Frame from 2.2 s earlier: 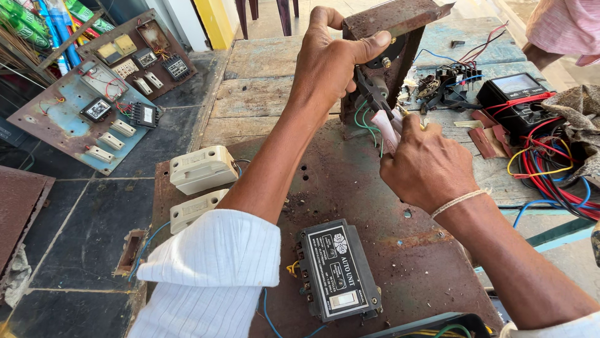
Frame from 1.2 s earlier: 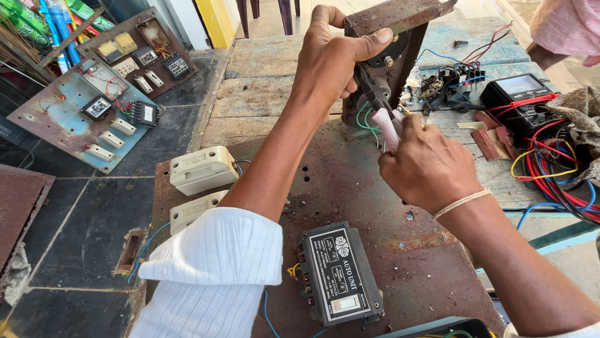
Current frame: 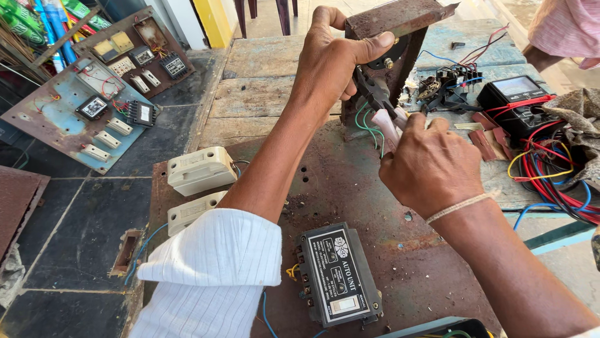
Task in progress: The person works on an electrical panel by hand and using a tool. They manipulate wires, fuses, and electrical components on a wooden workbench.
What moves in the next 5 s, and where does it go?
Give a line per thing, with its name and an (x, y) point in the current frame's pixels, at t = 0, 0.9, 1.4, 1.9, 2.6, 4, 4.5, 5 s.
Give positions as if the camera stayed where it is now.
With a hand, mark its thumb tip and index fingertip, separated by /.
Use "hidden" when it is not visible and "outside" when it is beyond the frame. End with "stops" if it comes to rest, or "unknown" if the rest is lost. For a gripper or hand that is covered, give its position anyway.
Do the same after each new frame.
pink-handled pliers: (386, 115) (383, 123) (388, 90) (395, 78) (405, 72) (399, 81) (403, 89) (492, 207)
rusty metal bracket with two meters: (394, 54) (392, 54) (392, 55) (383, 59) (389, 58) (391, 55) (391, 55) (413, 82)
left hand: (386, 37)/(352, 22) (385, 33)/(356, 21) (374, 32)/(354, 10) (373, 31)/(362, 25) (377, 31)/(365, 23) (376, 36)/(358, 14) (376, 53)/(358, 17) (392, 130)/(377, 52)
right hand: (390, 157)/(418, 132) (390, 158)/(363, 142) (389, 140)/(399, 134) (405, 91)/(391, 123) (418, 94)/(409, 122) (429, 96)/(380, 92) (413, 119)/(384, 111) (515, 249)/(487, 221)

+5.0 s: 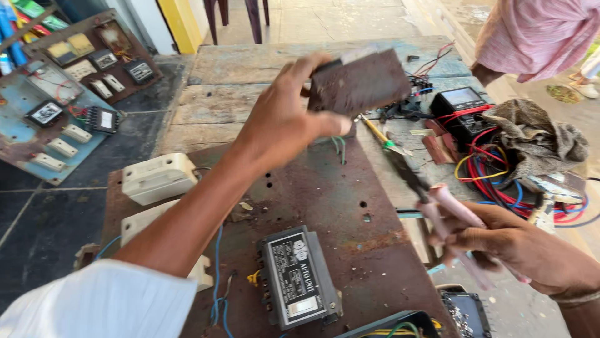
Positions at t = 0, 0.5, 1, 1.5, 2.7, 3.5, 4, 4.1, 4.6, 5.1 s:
pink-handled pliers: (434, 202) (431, 162) (419, 214) stops
rusty metal bracket with two meters: (356, 89) (369, 169) (358, 169) (358, 175) (359, 173) (357, 174) (358, 172) (359, 174) (357, 173) (347, 178)
left hand: (339, 132)/(325, 62) (360, 240)/(359, 179) (354, 261)/(358, 214) (309, 122)/(298, 114) (289, 147)/(295, 144) (264, 183)/(276, 180) (290, 200)/(299, 203) (304, 182)/(304, 158) (268, 249)/(271, 237) (245, 314)/(242, 294)
right hand: (453, 238)/(431, 215) (429, 183)/(448, 162) (383, 181)/(387, 169) (386, 170)/(382, 159) (390, 169)/(386, 159) (383, 173)/(387, 160) (385, 172)/(388, 161) (385, 172)/(388, 160) (387, 169)/(387, 160) (288, 302)/(284, 259)

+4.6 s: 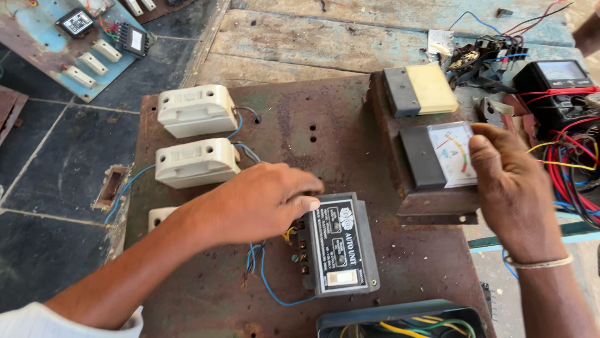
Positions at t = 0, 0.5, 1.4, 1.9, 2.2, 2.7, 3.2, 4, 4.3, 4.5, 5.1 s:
short yellow wire: (289, 235) hidden hidden hidden (285, 232) (285, 225) (283, 223) (283, 222) (292, 224) (296, 219) (284, 218)
left hand: (313, 205)/(315, 192) (277, 267)/(277, 246) (284, 228)/(278, 233) (285, 230)/(279, 243) (280, 218)/(281, 223) (279, 229)/(285, 225) (283, 229)/(283, 223) (284, 225)/(286, 224) (291, 223)/(293, 223) (292, 224)/(294, 227) (281, 223)/(287, 217)
right hand: (476, 138)/(471, 128) (339, 271)/(342, 222) (324, 292)/(325, 223) (345, 283)/(330, 245) (347, 272)/(336, 240) (296, 250)/(285, 222) (291, 230)/(286, 220) (293, 231)/(284, 224) (297, 234)/(295, 225) (429, 201)/(396, 168) (514, 169)/(528, 150)

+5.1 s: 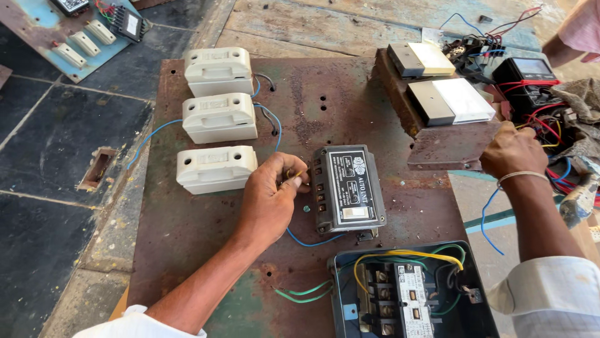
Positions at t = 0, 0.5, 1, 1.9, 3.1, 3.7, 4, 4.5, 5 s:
pink-handled pliers: hidden hidden (542, 114) (346, 177) (349, 177) (389, 158) (364, 171) (354, 176) (366, 171)
short yellow wire: (302, 173) (310, 170) (304, 167) (297, 165) (304, 166) (305, 164) (300, 161) (295, 161) (307, 161)
left hand: (300, 177)/(306, 172) (305, 177)/(311, 177) (302, 172)/(308, 173) (297, 166)/(299, 162) (306, 166)/(307, 165) (302, 169)/(307, 163) (295, 162)/(299, 155) (296, 162)/(296, 150) (306, 169)/(315, 169)
right hand: (496, 149)/(507, 134) (497, 164)/(506, 150) (488, 169)/(481, 135) (371, 212)/(371, 161) (373, 202)/(370, 176) (391, 189)/(383, 168) (391, 200)/(384, 155) (385, 205)/(378, 159) (376, 201)/(392, 183)

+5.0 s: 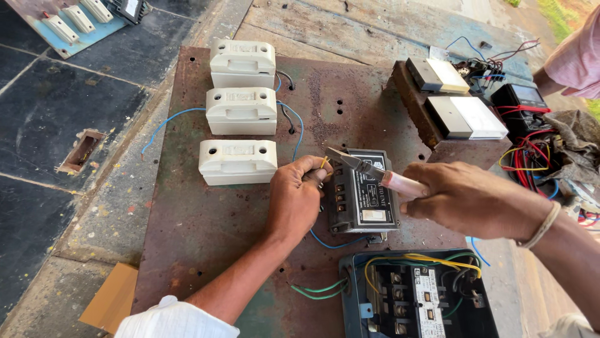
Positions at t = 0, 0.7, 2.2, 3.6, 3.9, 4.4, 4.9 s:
pink-handled pliers: (388, 178) (379, 172) (418, 156) (431, 200) (425, 212) (420, 214) (420, 214)
short yellow wire: (324, 162) (320, 159) (317, 165) (323, 185) (322, 180) (317, 182) (317, 183)
long yellow wires on contactor: (420, 257) (420, 257) (420, 257) (420, 257) (420, 257) (472, 279) (435, 268)
left hand: (323, 171)/(332, 172) (321, 165)/(328, 160) (318, 181)/(331, 160) (320, 182)/(329, 178) (319, 178)/(325, 177) (315, 177)/(321, 175) (313, 174)/(320, 174)
right hand: (397, 210)/(411, 193) (398, 205)/(396, 170) (426, 176)/(412, 168) (425, 219)/(431, 215) (424, 228)/(430, 219) (446, 291)/(449, 280) (451, 273)/(472, 279)

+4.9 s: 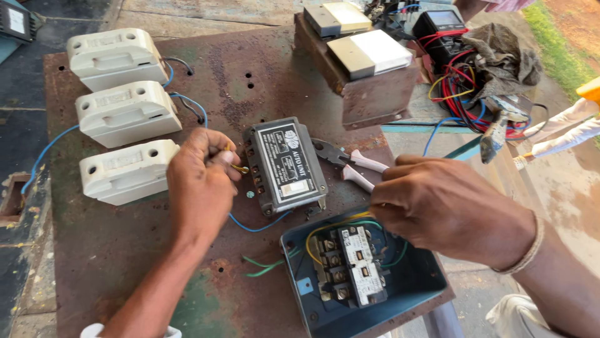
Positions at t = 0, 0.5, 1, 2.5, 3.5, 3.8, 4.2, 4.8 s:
long yellow wires on contactor: (349, 218) (356, 219) (356, 219) (373, 214) (366, 215) stops
right hand: (382, 216)/(402, 216) (366, 205)/(362, 196) (359, 190)/(368, 149) (398, 223)/(396, 215) (416, 222)/(405, 205) (419, 217)/(407, 204) (425, 213)/(405, 199) (416, 210)/(405, 202)

